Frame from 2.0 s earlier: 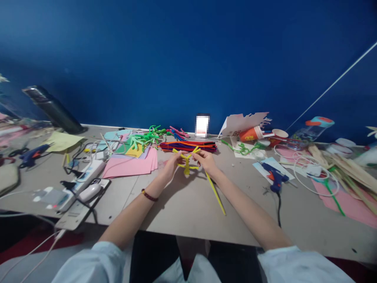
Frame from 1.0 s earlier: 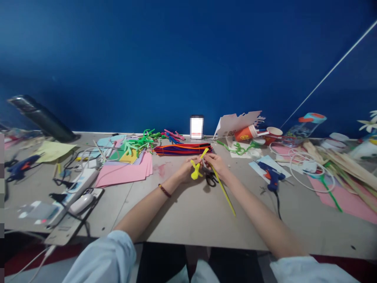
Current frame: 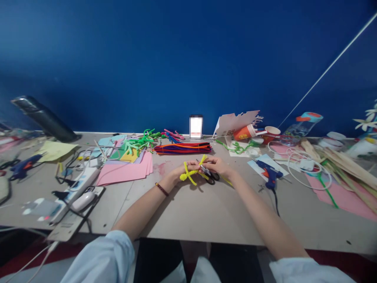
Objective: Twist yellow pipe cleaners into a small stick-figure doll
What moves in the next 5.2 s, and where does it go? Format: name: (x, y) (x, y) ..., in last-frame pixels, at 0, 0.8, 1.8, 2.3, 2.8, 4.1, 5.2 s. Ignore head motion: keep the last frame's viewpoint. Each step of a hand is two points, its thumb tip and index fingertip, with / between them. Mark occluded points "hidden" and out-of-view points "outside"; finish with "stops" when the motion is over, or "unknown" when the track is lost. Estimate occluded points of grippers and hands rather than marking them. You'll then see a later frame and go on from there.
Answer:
yellow pipe cleaner stick-figure doll: (191, 173) (200, 163) (198, 170) (200, 163) (195, 168) (198, 163) (197, 163)
left hand: (200, 168)/(200, 169) (194, 156)/(194, 154) (198, 160)/(202, 168) (200, 165)/(204, 160) (199, 160)/(199, 166) (198, 160)/(199, 162) (190, 151)/(194, 153)

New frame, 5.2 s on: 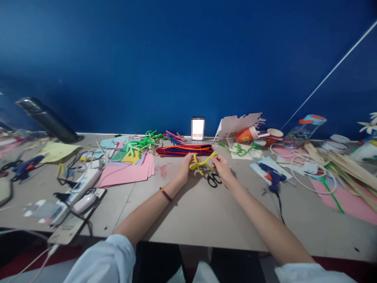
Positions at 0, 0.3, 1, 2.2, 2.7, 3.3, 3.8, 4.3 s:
yellow pipe cleaner stick-figure doll: (199, 165) (202, 164) (204, 163) (201, 168) (201, 166) (197, 170) (196, 174) (198, 166)
left hand: (192, 153)/(195, 155) (202, 164)/(200, 162) (200, 165)/(201, 165) (202, 161)/(207, 166) (206, 167)/(204, 165) (203, 162)/(202, 168) (202, 164)/(203, 169) (200, 159)/(200, 158)
right hand: (209, 155)/(212, 161) (205, 158)/(208, 164) (202, 161)/(205, 164) (205, 158)/(207, 162) (204, 159)/(206, 163) (204, 161)/(203, 164) (204, 162)/(204, 164) (205, 159)/(208, 162)

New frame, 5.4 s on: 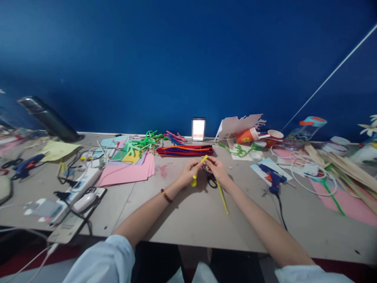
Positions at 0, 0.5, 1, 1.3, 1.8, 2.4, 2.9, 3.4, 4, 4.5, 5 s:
yellow pipe cleaner stick-figure doll: (197, 171) (194, 176) (199, 166) (204, 165) (201, 169) (200, 173) (206, 169) (202, 166) (199, 172) (201, 167) (202, 170)
left hand: (203, 163)/(205, 167) (203, 166)/(204, 172) (191, 155)/(193, 156) (202, 164)/(203, 164) (205, 164)/(204, 168) (204, 165)/(206, 169) (214, 185)/(209, 162) (202, 167)/(205, 165) (203, 163)/(205, 168) (200, 161)/(198, 156) (200, 167)/(205, 164)
right hand: (204, 160)/(202, 159) (203, 162)/(203, 168) (209, 156)/(212, 162) (207, 158)/(208, 163) (204, 160)/(204, 162) (205, 161)/(204, 163) (208, 157)/(210, 162) (206, 158)/(207, 162) (206, 158)/(207, 162) (209, 156)/(212, 162) (205, 159)/(209, 166)

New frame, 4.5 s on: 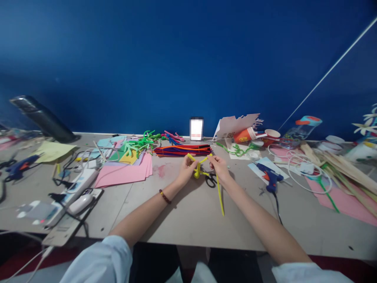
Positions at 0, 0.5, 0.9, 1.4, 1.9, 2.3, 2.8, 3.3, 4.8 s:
yellow pipe cleaner stick-figure doll: (199, 167) (200, 170) (198, 170) (192, 176) (197, 171) (195, 172) (192, 178) (196, 171) (199, 170)
left hand: (198, 161)/(196, 156) (198, 167)/(203, 164) (201, 166)/(200, 169) (203, 163)/(197, 173) (200, 162)/(201, 163) (202, 163)/(200, 164) (199, 167)/(199, 172) (191, 155)/(193, 158) (203, 167)/(206, 165)
right hand: (207, 155)/(210, 162) (203, 158)/(207, 166) (200, 162)/(200, 163) (200, 162)/(198, 165) (204, 158)/(207, 162) (202, 161)/(201, 164) (199, 163)/(199, 165) (204, 159)/(207, 162) (205, 157)/(207, 162)

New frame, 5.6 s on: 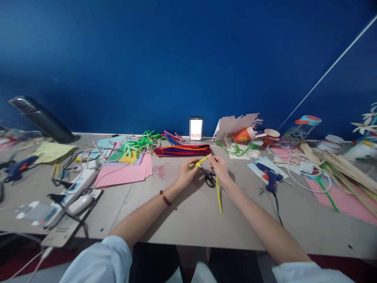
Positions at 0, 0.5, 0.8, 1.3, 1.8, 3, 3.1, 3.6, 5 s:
yellow pipe cleaner stick-figure doll: (199, 164) (195, 167) (193, 168) (196, 162) (201, 162) (198, 162) (192, 161) (196, 162) (202, 174)
left hand: (201, 165)/(201, 162) (201, 163)/(199, 166) (197, 162)/(197, 166) (199, 161)/(194, 154) (199, 166)/(205, 159) (200, 170)/(208, 163) (198, 166)/(204, 159) (196, 162)/(197, 162) (199, 171)/(206, 162)
right hand: (207, 155)/(209, 161) (206, 156)/(205, 159) (205, 156)/(206, 161) (207, 155)/(208, 161) (204, 158)/(207, 164) (202, 159)/(204, 162) (201, 160)/(203, 163) (199, 163)/(201, 161) (204, 158)/(206, 161)

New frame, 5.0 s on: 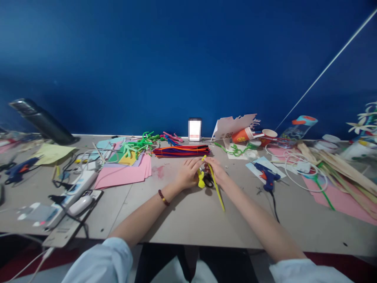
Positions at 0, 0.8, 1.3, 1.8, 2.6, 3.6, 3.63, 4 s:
yellow pipe cleaner stick-figure doll: (201, 174) (186, 166) (184, 164) (189, 170) (186, 166) (196, 165) stops
left hand: (198, 172)/(205, 162) (197, 162)/(194, 165) (197, 161)/(194, 169) (200, 166)/(198, 162) (200, 163)/(196, 168) (197, 164)/(198, 162) (198, 164)/(199, 163) (200, 164)/(199, 168)
right hand: (203, 158)/(205, 161) (197, 163)/(199, 162) (198, 164)/(198, 163) (200, 162)/(202, 165) (200, 163)/(198, 162) (202, 158)/(203, 159) (201, 159)/(202, 160) (199, 161)/(198, 161)

